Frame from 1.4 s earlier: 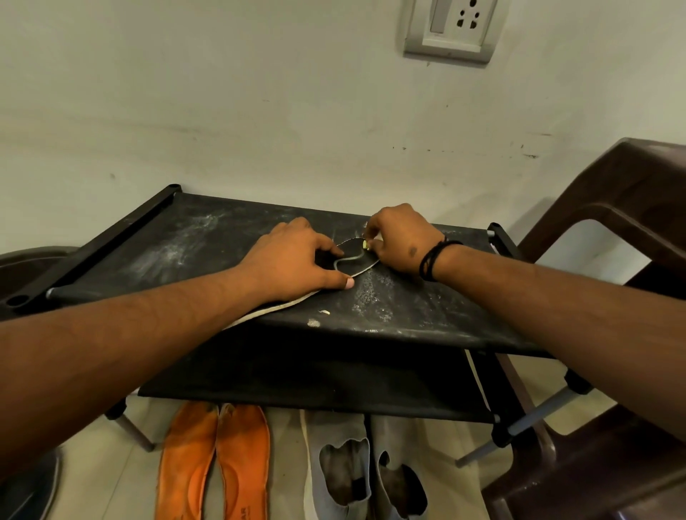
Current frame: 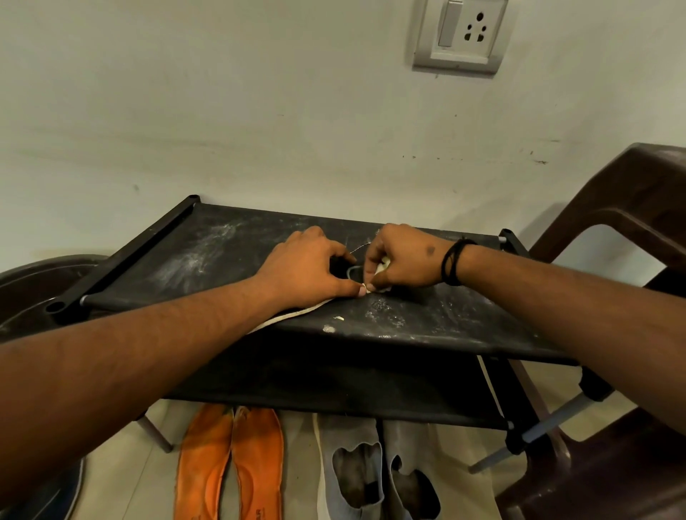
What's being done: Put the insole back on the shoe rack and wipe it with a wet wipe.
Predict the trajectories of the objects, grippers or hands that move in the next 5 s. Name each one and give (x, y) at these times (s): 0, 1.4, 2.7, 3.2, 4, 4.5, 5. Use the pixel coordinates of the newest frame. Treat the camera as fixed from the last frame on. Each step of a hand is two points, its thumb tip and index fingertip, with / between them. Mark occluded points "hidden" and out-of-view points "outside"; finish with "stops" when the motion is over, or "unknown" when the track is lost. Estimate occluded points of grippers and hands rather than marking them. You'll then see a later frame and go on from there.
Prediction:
crumpled pale wet wipe: (378, 270) (375, 249) (366, 273) (369, 263) (371, 244) (384, 221) (380, 230)
left hand: (365, 287)/(356, 257) (365, 286)/(354, 257) (368, 286)/(344, 260) (369, 286)/(346, 257) (369, 276)/(350, 234) (357, 227)/(356, 234) (372, 231)/(364, 233)
right hand: (371, 283)/(371, 283) (375, 249)/(374, 247) (367, 271)/(367, 273) (375, 256)/(372, 256) (389, 252)/(372, 239) (393, 218)/(395, 216) (380, 202)/(390, 216)

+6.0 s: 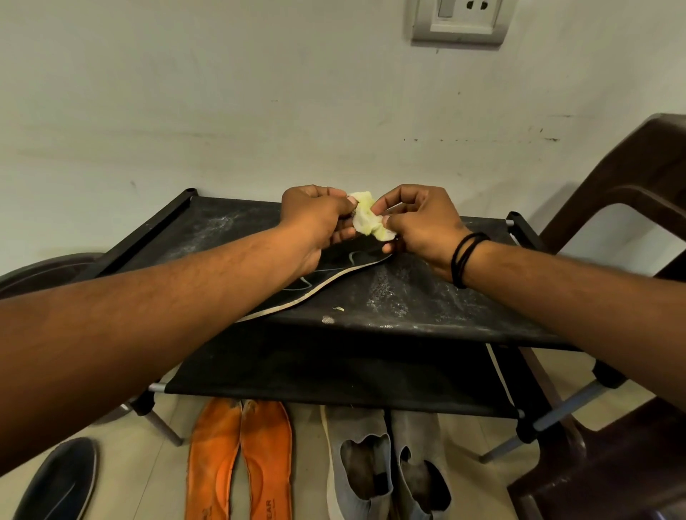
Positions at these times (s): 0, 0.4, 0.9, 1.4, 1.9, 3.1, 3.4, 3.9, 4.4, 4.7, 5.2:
crumpled pale wet wipe: (369, 218) (362, 227) (366, 220) (375, 216) (374, 206) (375, 258) (381, 237) (371, 238) (374, 242) (370, 265) (370, 266)
left hand: (350, 202)/(344, 198) (353, 207)/(346, 207) (369, 226)/(358, 204) (370, 212)/(365, 207) (352, 197)/(358, 202) (366, 278)/(356, 252) (365, 278)/(357, 248) (364, 274)/(356, 245) (364, 274)/(358, 247) (365, 276)/(360, 252) (368, 279)/(355, 262)
right hand: (388, 222)/(375, 217) (370, 227)/(364, 207) (370, 223)/(369, 211) (384, 214)/(377, 212) (388, 218)/(379, 205) (391, 254)/(376, 259) (390, 231)/(376, 230) (380, 231)/(373, 231) (375, 241)/(365, 243) (379, 261)/(378, 266) (377, 254)/(372, 258)

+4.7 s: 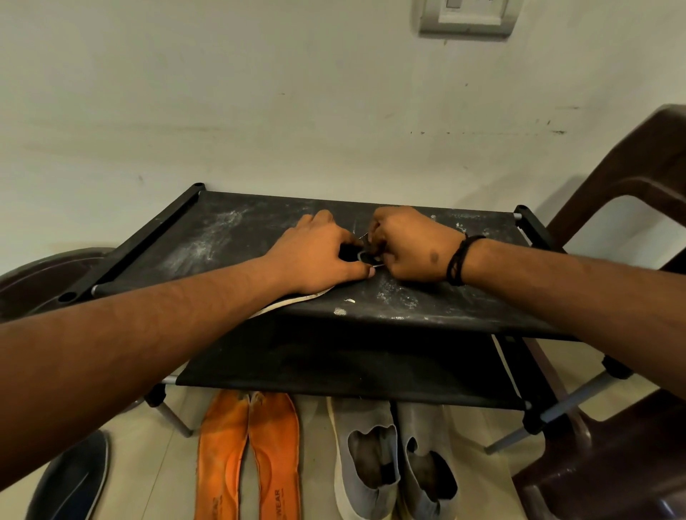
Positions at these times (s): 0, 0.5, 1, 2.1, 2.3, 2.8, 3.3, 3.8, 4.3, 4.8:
black insole with white edge: (327, 269) (328, 268) (327, 267) (318, 257) stops
crumpled pale wet wipe: (377, 258) (377, 259) (378, 255) (378, 230) (365, 244) (370, 240) (366, 233) (354, 252) (350, 250) (356, 243)
left hand: (373, 269)/(367, 245) (376, 272)/(362, 255) (375, 272)/(341, 262) (348, 272)/(337, 237) (348, 274)/(335, 236) (348, 270)/(336, 237) (348, 272)/(336, 241) (346, 275)/(334, 245) stops
right hand: (386, 254)/(385, 259) (384, 247)/(379, 251) (386, 246)/(377, 250) (377, 230)/(373, 225) (368, 246)/(366, 245) (373, 235)/(368, 236) (366, 235)/(366, 238) (362, 255)/(357, 255) (362, 249)/(355, 251) (363, 242)/(356, 244)

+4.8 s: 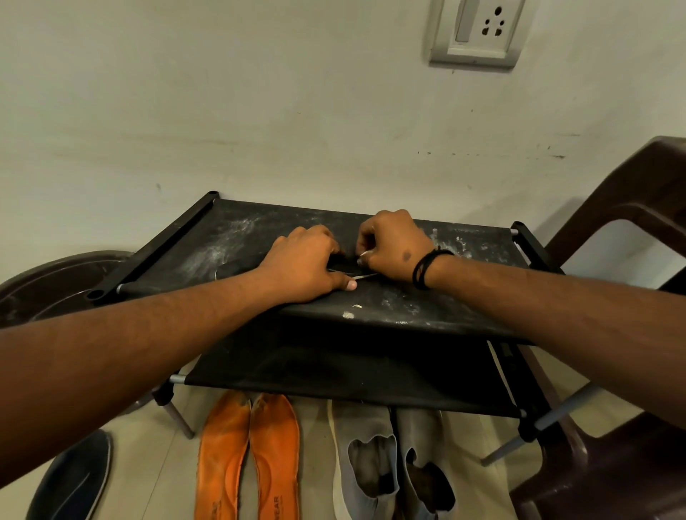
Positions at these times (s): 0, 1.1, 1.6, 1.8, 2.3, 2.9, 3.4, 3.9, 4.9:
crumpled pale wet wipe: (363, 255) (372, 262) (373, 251) (384, 266) (381, 267) (385, 257) (385, 250) (391, 246) (368, 275)
right hand: (371, 255)/(364, 257) (377, 264)/(374, 264) (378, 248)/(371, 251) (390, 255)/(386, 262) (388, 255)/(384, 260) (388, 245)/(385, 249) (387, 244)/(385, 245) (391, 242)/(388, 239) (378, 264)/(371, 270)

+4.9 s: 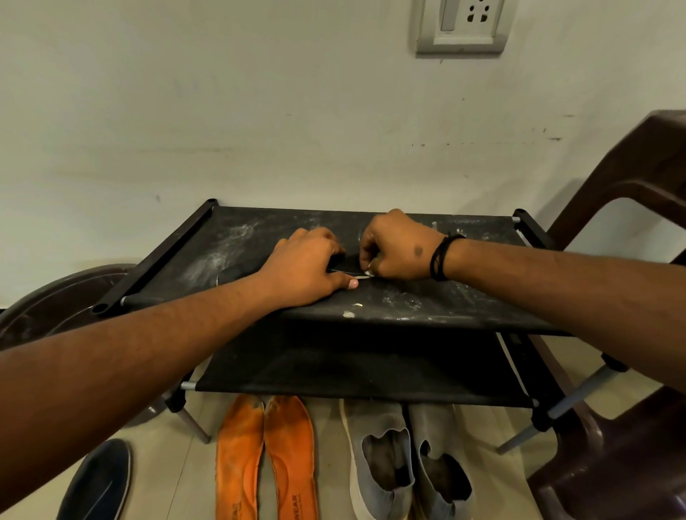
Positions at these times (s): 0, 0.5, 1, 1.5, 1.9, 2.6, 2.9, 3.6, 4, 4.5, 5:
crumpled pale wet wipe: (369, 271) (364, 269) (370, 269) (383, 264) (399, 254) (403, 244) (396, 242) (375, 267) (359, 261) (368, 251) (360, 253)
right hand: (378, 260)/(371, 265) (374, 261)/(367, 266) (380, 255)/(371, 261) (387, 254)/(380, 259) (399, 256)/(387, 236) (402, 244)/(392, 224) (398, 247)/(392, 226) (378, 264)/(376, 262) (364, 257)/(360, 260) (374, 246)/(367, 250) (366, 246)/(364, 249)

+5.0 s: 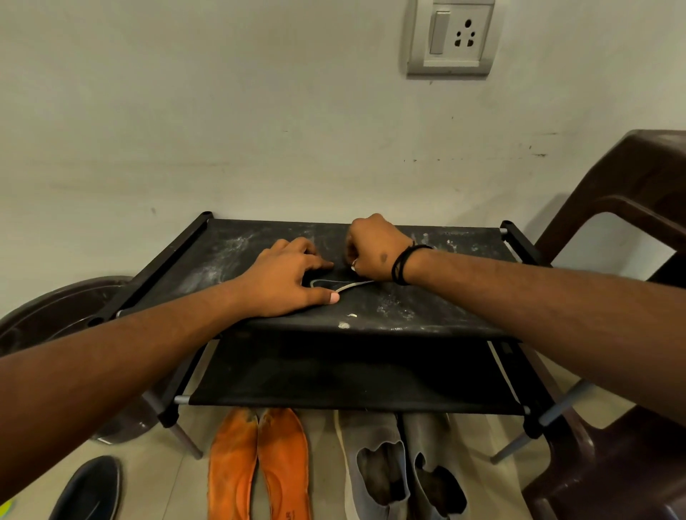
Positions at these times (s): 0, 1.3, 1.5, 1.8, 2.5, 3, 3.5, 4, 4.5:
crumpled pale wet wipe: (354, 265) (362, 265) (365, 277) (383, 266) (366, 264) (360, 263) (356, 261) (340, 275) (329, 284)
left hand: (339, 297)/(332, 264) (340, 294)/(332, 264) (338, 296)/(330, 265) (340, 298)/(331, 263) (339, 298)/(329, 264) (330, 299)/(321, 265) (323, 299)/(317, 264) stops
right hand: (360, 258)/(358, 261) (362, 254)/(362, 257) (369, 267)/(368, 272) (381, 264)/(377, 269) (373, 261)/(363, 255) (367, 258)/(358, 255) (358, 257)/(352, 261) (341, 274)/(336, 275) (332, 281)/(328, 280)

